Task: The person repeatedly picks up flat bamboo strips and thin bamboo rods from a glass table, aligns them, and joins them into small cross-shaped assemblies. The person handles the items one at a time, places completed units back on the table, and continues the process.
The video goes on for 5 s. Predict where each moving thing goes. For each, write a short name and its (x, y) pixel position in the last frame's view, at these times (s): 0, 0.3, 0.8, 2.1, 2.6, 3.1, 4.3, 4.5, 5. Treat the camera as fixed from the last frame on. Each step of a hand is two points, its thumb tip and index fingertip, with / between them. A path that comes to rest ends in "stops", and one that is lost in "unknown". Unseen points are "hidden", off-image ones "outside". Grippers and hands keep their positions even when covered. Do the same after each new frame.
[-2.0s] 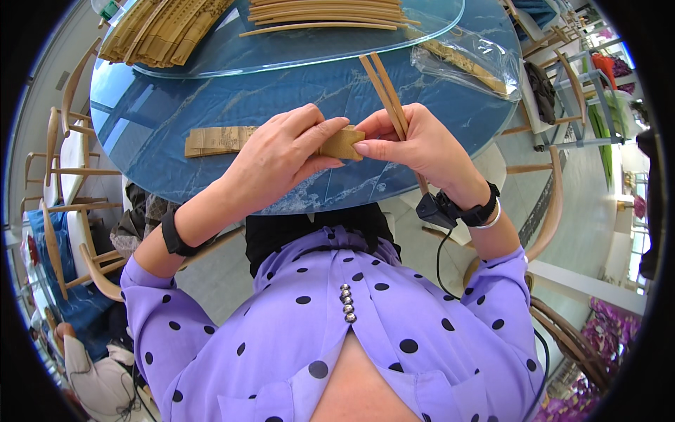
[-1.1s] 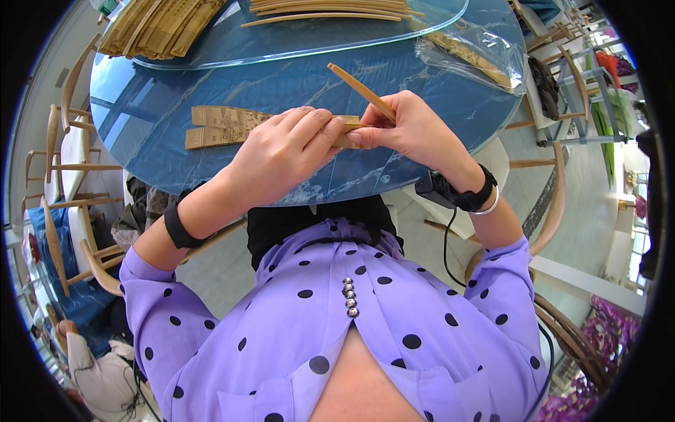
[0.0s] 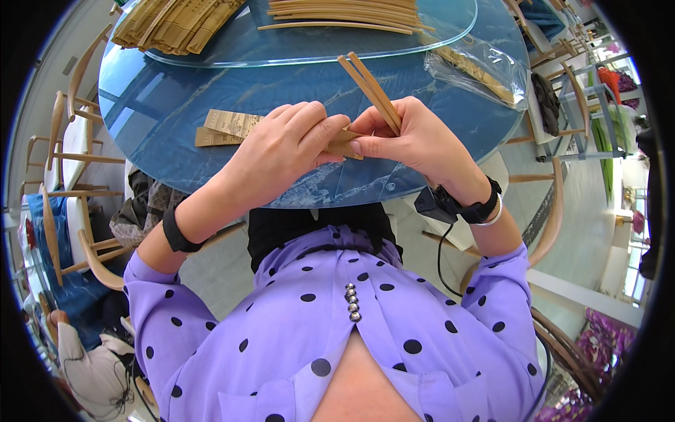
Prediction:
pair of wooden chopsticks: (392, 120) (391, 128) (423, 122) (410, 159) (383, 184) (374, 185) (332, 166) (330, 165) (309, 165)
gold paper chopstick sleeve: (285, 133) (283, 134) (277, 129) (270, 121) (258, 122) (262, 130) (198, 122) (195, 124) (167, 122)
left hand: (337, 163)/(347, 120) (342, 165)/(347, 130) (336, 157)/(337, 123) (280, 147)/(300, 154) (291, 154)/(308, 164) (305, 152)/(324, 154) (238, 136)/(266, 156) (227, 138)/(258, 151) (186, 128)/(216, 123)
right hand: (353, 147)/(347, 140) (355, 152)/(353, 148) (374, 141)/(408, 131) (361, 161)/(384, 147) (335, 180)/(355, 163) (333, 178)/(347, 158) (390, 207)/(399, 205) (385, 209)/(399, 212) (380, 217)/(386, 185)

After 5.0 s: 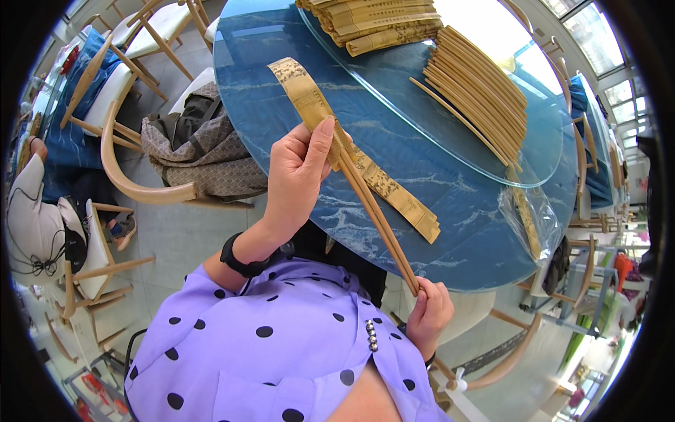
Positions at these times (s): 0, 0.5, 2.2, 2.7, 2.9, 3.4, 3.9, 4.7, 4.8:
pair of wooden chopsticks: (378, 217) (375, 216) (386, 214) (388, 223) (386, 225) (382, 227) (375, 239) (374, 231) (375, 232)
gold paper chopstick sleeve: (308, 99) (320, 107) (337, 111) (349, 123) (351, 130) (357, 133) (355, 155) (346, 145) (348, 145)
left hand: (324, 121)/(347, 137) (340, 129)/(356, 146) (359, 155)/(367, 180) (370, 171)/(378, 189) (372, 178)/(378, 194) (368, 183)/(376, 199) (371, 197)/(382, 214) (363, 179)/(380, 205) (365, 179)/(383, 204)
right hand: (406, 292)/(423, 271) (398, 293)/(411, 272) (408, 291)/(417, 275) (406, 292)/(415, 277) (404, 294)/(412, 280) (392, 296)/(401, 282) (386, 306)/(393, 294) (386, 287)/(397, 274) (387, 287)/(398, 274)

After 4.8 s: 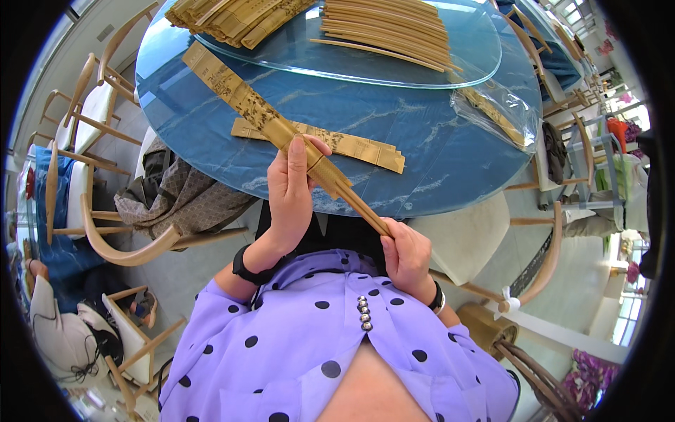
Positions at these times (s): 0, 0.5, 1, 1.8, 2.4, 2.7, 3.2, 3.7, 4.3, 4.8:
pair of wooden chopsticks: (340, 187) (347, 179) (337, 171) (332, 177) (316, 167) (307, 159) hidden hidden hidden hidden
gold paper chopstick sleeve: (266, 118) (285, 125) (288, 130) (283, 135) (284, 135) (282, 134) (298, 131) (302, 132) (300, 129) (302, 125)
left hand: (293, 138)/(327, 155) (309, 142)/(342, 160) (309, 149)/(340, 163) (298, 143)/(327, 157) (291, 135)/(319, 152) (294, 134)/(319, 153) (311, 139)/(330, 166) (315, 144)/(328, 171) (313, 133)/(326, 164) (315, 131)/(330, 162)
right hand: (378, 234)/(381, 216) (387, 228)/(390, 214) (385, 231)/(385, 215) (376, 236)/(388, 220) (363, 231)/(371, 223) (357, 227)/(363, 218) (357, 235)/(353, 223) (354, 233)/(350, 223) (349, 230)/(348, 219) (354, 228)/(345, 215)

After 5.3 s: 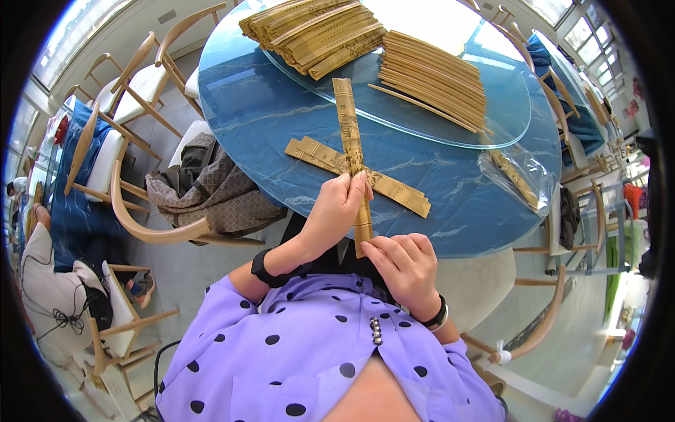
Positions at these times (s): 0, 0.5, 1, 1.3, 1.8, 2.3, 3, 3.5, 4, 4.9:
gold paper chopstick sleeve: (354, 161) (341, 50) (302, 11) hidden hidden hidden hidden hidden hidden hidden
pair of wooden chopsticks: hidden hidden hidden hidden (427, 103) (427, 107) (420, 110) (430, 233) (442, 211) (445, 209)
left hand: (365, 173)/(365, 199) (330, 88)/(327, 88) (310, 21)/(297, 11) (299, 20)/(291, 5) (267, 12)/(249, 0) (168, 149)/(165, 136) (359, 200)/(364, 181) (385, 217)/(396, 204) (378, 199)/(390, 175) (405, 206)/(400, 201)
right hand: (374, 255)/(369, 243) (381, 241)/(386, 232) (408, 223)/(413, 217) (411, 201)/(416, 197) (428, 148)/(431, 139) (435, 115)/(441, 109) (425, 116)/(429, 111) (409, 242)/(421, 230) (426, 214)/(433, 210) (420, 221)/(415, 215)

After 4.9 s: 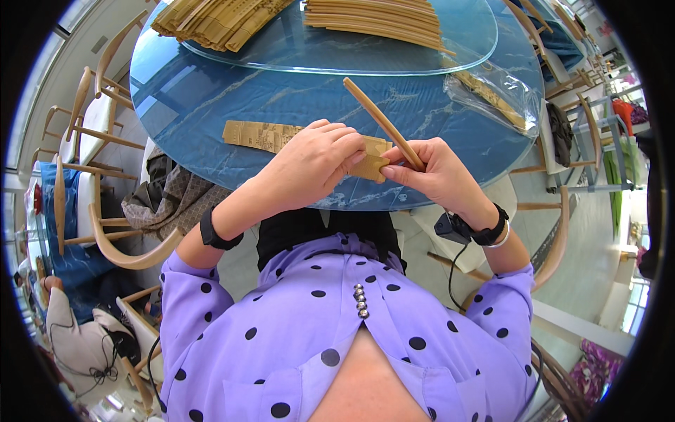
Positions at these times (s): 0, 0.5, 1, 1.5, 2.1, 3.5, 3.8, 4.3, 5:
pair of wooden chopsticks: (409, 154) (406, 147) (401, 149) (396, 153) (397, 151) (428, 160) (395, 177) (375, 186) (376, 186)
gold paper chopstick sleeve: (306, 149) (300, 167) (302, 159) (305, 144) (306, 146) (302, 117) (285, 125) (279, 126) (278, 129)
left hand: (362, 160)/(355, 156) (371, 189)/(362, 161) (367, 183)/(359, 162) (366, 184)/(365, 165) (362, 188)/(364, 161) (345, 155)/(337, 125) (320, 156)/(332, 162) (322, 152)/(347, 156) (325, 157)/(335, 173)
right hand: (384, 172)/(379, 166) (378, 171)/(379, 165) (379, 173)/(376, 169) (378, 178)/(374, 175) (375, 176)/(374, 174) (412, 170)/(422, 145) (384, 184)/(396, 161) (376, 197)/(382, 171) (371, 196)/(378, 168)

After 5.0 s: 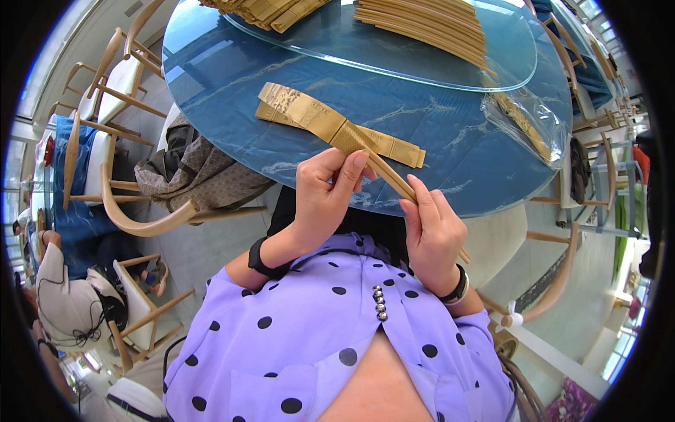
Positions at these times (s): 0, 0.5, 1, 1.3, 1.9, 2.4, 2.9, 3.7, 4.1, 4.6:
pair of wooden chopsticks: (408, 192) (405, 196) (405, 195) (401, 194) (381, 177) (370, 172) (383, 178) (374, 171) stops
gold paper chopstick sleeve: (317, 117) (317, 122) (322, 127) (309, 122) (261, 113) (263, 108) (273, 111) (279, 112) (285, 117) (289, 118)
left hand: (362, 154)/(368, 172) (344, 141)/(368, 149) (349, 144)/(369, 157) (330, 134)/(348, 146) (279, 120)/(302, 131) (279, 115)/(302, 123) (300, 128)/(324, 136) (307, 130)/(338, 138) (320, 135)/(345, 148) (323, 139)/(352, 147)
right hand: (399, 201)/(411, 174) (396, 202)/(406, 178) (397, 200)/(405, 177) (391, 202)/(402, 174) (429, 222)/(442, 199) (435, 218)/(434, 211) (444, 222)/(439, 231) (439, 220)/(435, 229) stops

